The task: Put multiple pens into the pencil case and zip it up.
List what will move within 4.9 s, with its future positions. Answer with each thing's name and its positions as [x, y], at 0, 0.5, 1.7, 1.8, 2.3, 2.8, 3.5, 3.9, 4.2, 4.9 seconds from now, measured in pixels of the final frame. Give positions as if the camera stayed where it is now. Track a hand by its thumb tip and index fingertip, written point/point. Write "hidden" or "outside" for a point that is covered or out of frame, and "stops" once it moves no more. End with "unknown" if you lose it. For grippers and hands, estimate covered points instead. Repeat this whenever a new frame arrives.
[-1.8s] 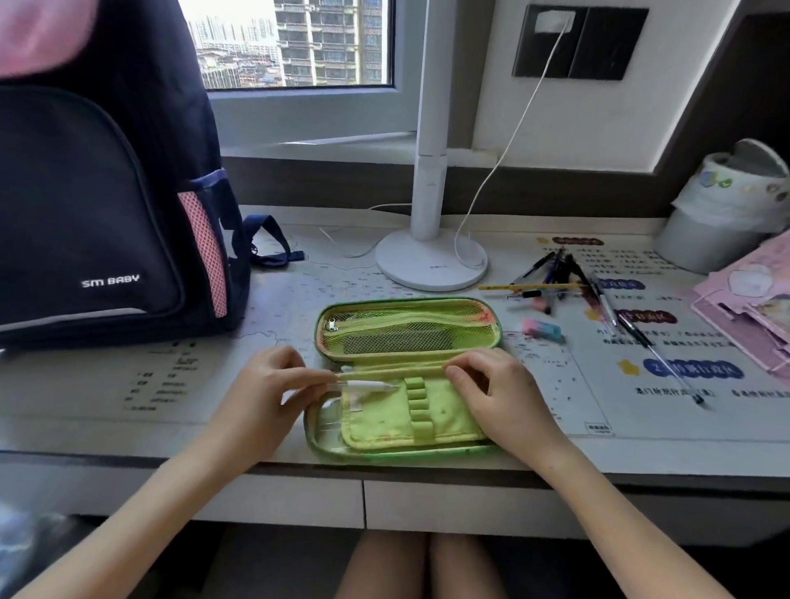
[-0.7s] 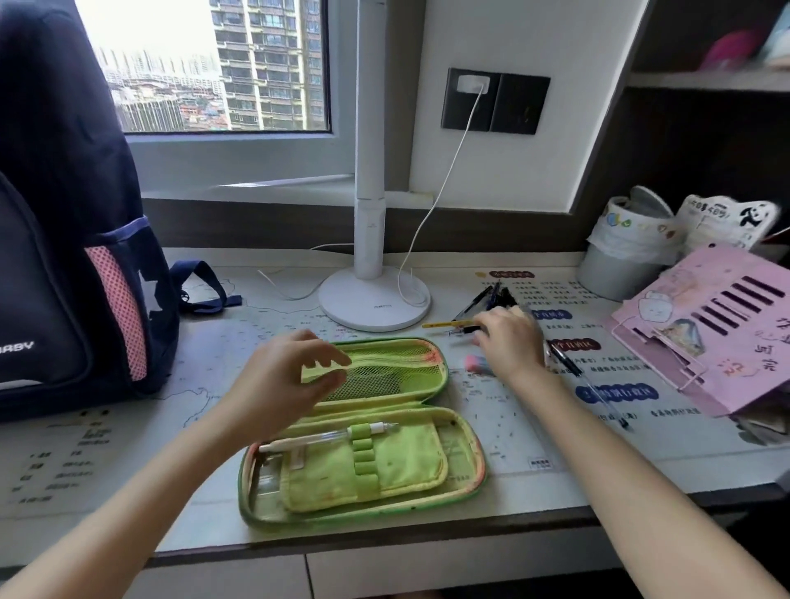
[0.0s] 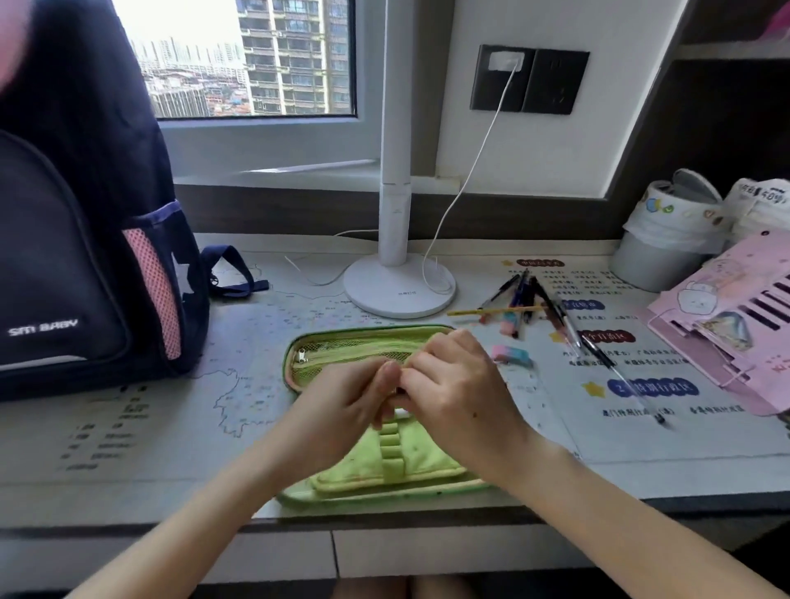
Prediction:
clear gel pen with black grip: [397, 393] [328, 433] [367, 429] stops
yellow pencil: [496, 310] [496, 310] [496, 310] [496, 310] [415, 314] [316, 453] [320, 446] [383, 441] stops
left hand: [406, 362]/[405, 395] [334, 435]/[340, 439] [373, 433]/[365, 419] [368, 391]/[367, 389] [358, 338]/[358, 312] [272, 447]/[278, 448] [281, 435]/[283, 440] [351, 459]/[342, 454] [343, 407]/[337, 410] [393, 370]/[413, 387]
right hand: [387, 372]/[408, 380] [390, 437]/[388, 421] [495, 315]/[490, 307] [486, 310]/[487, 303] [458, 301]/[438, 310] [419, 395]/[427, 388] [420, 401]/[429, 400] [452, 372]/[450, 371] [491, 312]/[483, 310] [377, 406]/[377, 410]

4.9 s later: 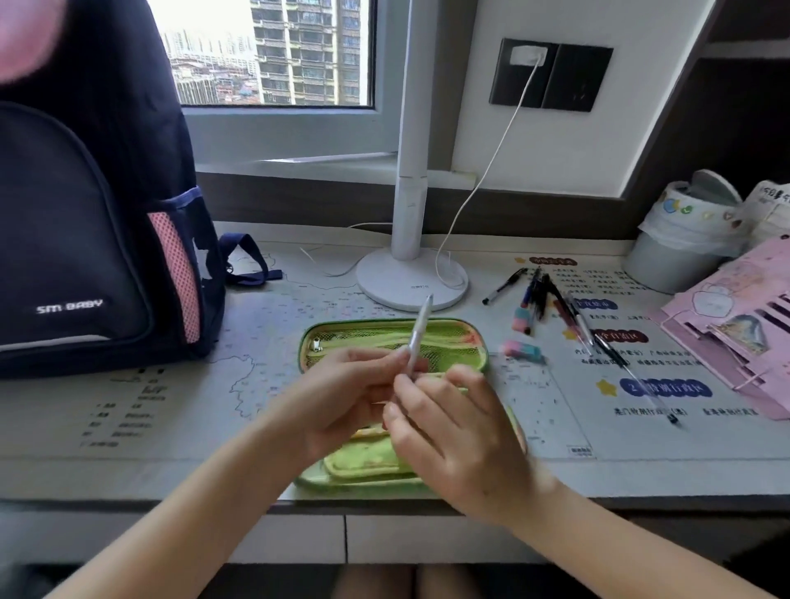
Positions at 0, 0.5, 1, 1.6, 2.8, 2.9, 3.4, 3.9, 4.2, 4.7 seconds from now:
green pencil case: [377, 432] [399, 404] [396, 404] [398, 404] stops
frosted pen with red end: [416, 340] [341, 442] [340, 447] [368, 444] [374, 443] stops
clear gel pen with black grip: [505, 285] [505, 285] [505, 285] [505, 285] hidden hidden [485, 298] [326, 437] [332, 455] [396, 456]
left hand: [412, 360]/[429, 377] [320, 458]/[326, 450] [327, 441]/[330, 444] [352, 462]/[355, 458] [399, 309]/[401, 313] [392, 309]/[394, 312] [403, 308]/[402, 293] [319, 445]/[319, 440] [331, 458]/[333, 459] [388, 470]/[390, 459]
right hand: [396, 394]/[395, 399] [479, 404]/[474, 398] [482, 404]/[472, 400] [458, 414]/[447, 398] [503, 296]/[488, 289] [493, 290]/[483, 291] [526, 292]/[527, 288] [473, 387]/[470, 386] [469, 393]/[465, 391] [525, 378]/[516, 375]

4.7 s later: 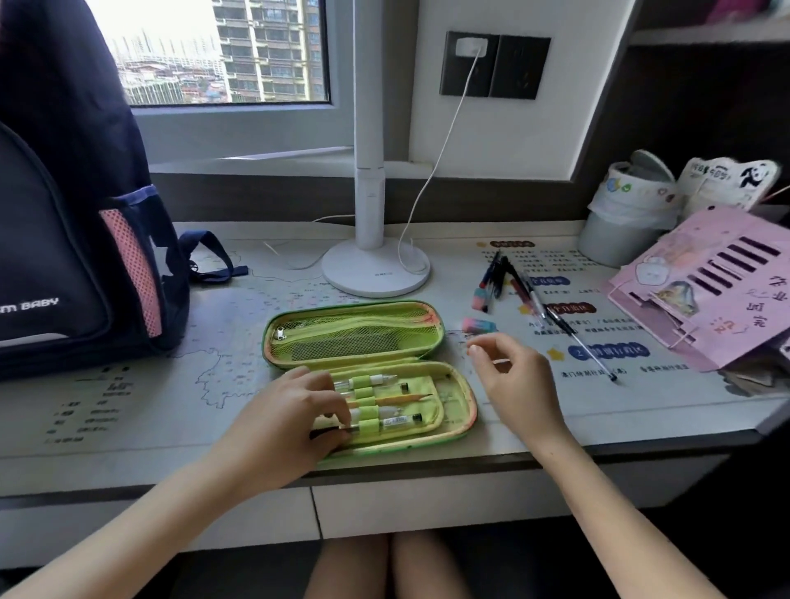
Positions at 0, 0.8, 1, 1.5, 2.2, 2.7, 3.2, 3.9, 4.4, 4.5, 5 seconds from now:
clear gel pen with black grip: [358, 427] [342, 430] stops
bunch of clear, black and white pens: [557, 320] [557, 320] [535, 286] [523, 268] [330, 415] [345, 439] stops
bunch of red and black pens: [517, 282] [517, 282] [517, 282] [517, 282] [517, 282] [517, 282] [511, 271] [323, 399] [290, 405] [302, 406] [328, 413]
left hand: [350, 440]/[350, 429] [361, 332]/[364, 333] [353, 328]/[354, 327] [313, 364]/[322, 358] [266, 383]/[284, 370] [305, 334]/[318, 329] [367, 291]/[368, 283] [267, 334]/[306, 352] [248, 351]/[282, 349] [257, 350]/[288, 351] [332, 295]/[341, 292]
right hand: [474, 348]/[467, 346] [542, 295]/[550, 300] [528, 294]/[540, 301] [533, 277]/[527, 285] [349, 404]/[340, 384] [474, 290]/[471, 300] [520, 284]/[522, 287] [327, 406]/[343, 410] [276, 399]/[290, 393] [291, 384]/[293, 387] [490, 272]/[509, 284]

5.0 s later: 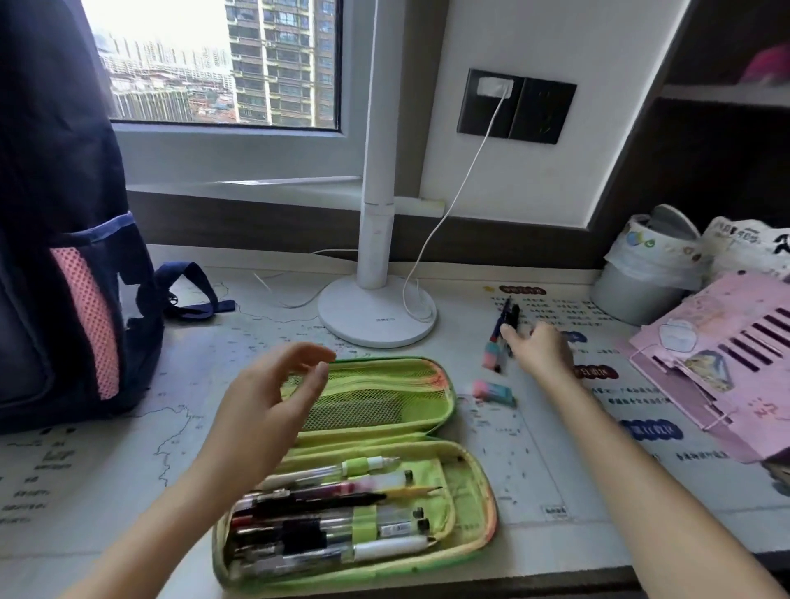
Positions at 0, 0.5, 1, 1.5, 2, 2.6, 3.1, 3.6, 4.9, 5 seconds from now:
green pencil case: [360, 472] [360, 472] [360, 472] [360, 472] [360, 472] [360, 472] [360, 472] [364, 448] [370, 487] [374, 488]
bunch of red and black pens: [321, 498] [321, 498] [321, 498] [344, 480] [305, 498] [380, 504] [380, 504] [380, 504] hidden hidden
bunch of blue and black pens: [506, 321] [504, 299] [313, 490] [347, 584] [347, 584] [347, 584] [347, 584] [347, 584] hidden hidden
pink and blue eraser: [492, 393] [492, 393] [492, 393] [492, 393] [492, 393] [504, 362] hidden hidden hidden hidden
left hand: [332, 364]/[342, 359] [351, 331]/[361, 333] [255, 380]/[298, 396] [304, 539]/[326, 457] [279, 492]/[274, 422] [353, 501]/[378, 459] [343, 515]/[379, 455] [256, 387]/[264, 385] outside/[274, 526] outside/[283, 526]
right hand: [505, 326]/[524, 339] [513, 318]/[517, 312] [350, 479]/[316, 453] [354, 477]/[331, 434] [311, 464]/[289, 454] [498, 354]/[501, 367] [492, 348]/[495, 337] [434, 441]/[437, 433] [467, 539]/[451, 475] [464, 591]/[460, 504]

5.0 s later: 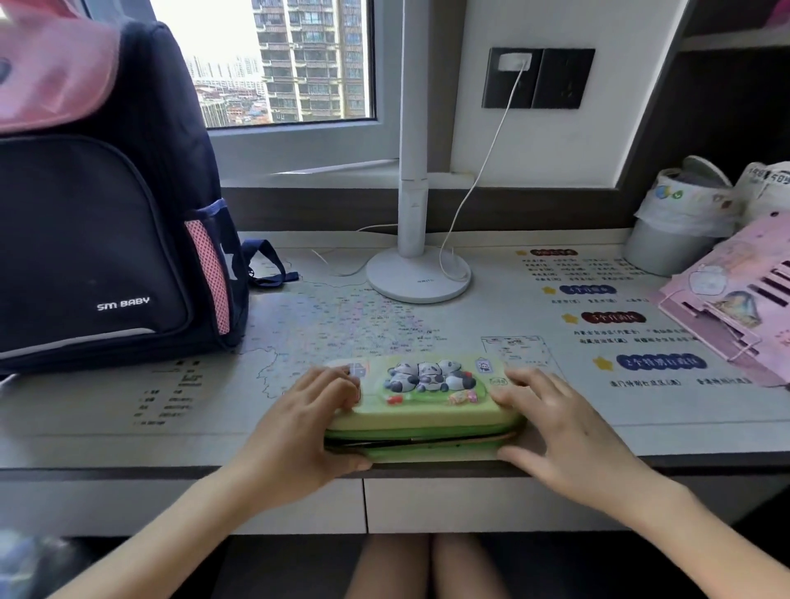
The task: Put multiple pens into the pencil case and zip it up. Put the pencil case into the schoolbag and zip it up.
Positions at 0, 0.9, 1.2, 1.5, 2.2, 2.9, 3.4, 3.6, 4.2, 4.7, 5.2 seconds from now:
green pencil case: [422, 405] [435, 374] [437, 373] [439, 376] [452, 375] [459, 377] [447, 378] [473, 365] [559, 349] stops
navy and pink schoolbag: [111, 210] [111, 210] [111, 210] [111, 210] [111, 210] [111, 210] [111, 210] [111, 210] [111, 210] outside [32, 232]
left hand: [373, 466]/[358, 410] [371, 338]/[380, 348] [334, 349]/[342, 357] [349, 414]/[353, 430] [386, 433]/[439, 339] [399, 415]/[448, 325] [400, 411]/[440, 325] [369, 383]/[386, 318] [176, 182]/[92, 101] [65, 277]/[22, 180] outside/[18, 182]
right hand: [497, 468]/[492, 406] [423, 417]/[404, 339] [422, 417]/[405, 339] [420, 418]/[407, 340] [405, 427]/[430, 443] [543, 364]/[549, 368] [454, 424]/[446, 338] [475, 402]/[485, 327] [311, 221]/[327, 195] [124, 83]/[199, 43] [14, 40]/[158, 2]

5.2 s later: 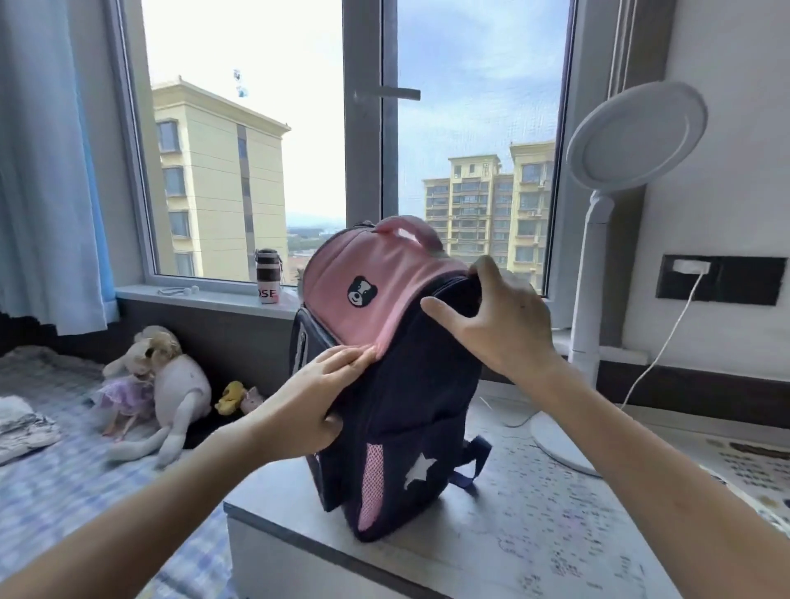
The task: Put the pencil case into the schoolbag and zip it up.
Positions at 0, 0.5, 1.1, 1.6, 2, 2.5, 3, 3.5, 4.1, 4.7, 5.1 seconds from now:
green pencil case: [755, 500] [755, 500] [755, 500] [755, 500] [755, 500] [755, 500] [755, 500] [755, 500] [755, 500] outside outside
navy and pink schoolbag: [389, 377] [579, 430] [531, 472] [530, 484] [536, 482] [548, 470] [543, 475] [540, 503] [569, 547] [563, 533] [554, 542]
left hand: [326, 412]/[376, 346] [519, 385]/[558, 371] [435, 405]/[461, 418] [489, 421]/[479, 393] [457, 458]/[446, 408] [427, 421]/[455, 410] [432, 422]/[444, 402] [458, 470]/[446, 414] [484, 461]/[486, 420] [524, 440]/[536, 408] [496, 403]/[531, 374]
right hand: [423, 297]/[473, 273] [660, 496]/[708, 506] [726, 506]/[707, 468] outside/[670, 592] [725, 542]/[708, 501] [487, 391]/[473, 368] [461, 560]/[455, 565] [453, 544]/[457, 531] outside [775, 565]/outside outside/[759, 579]

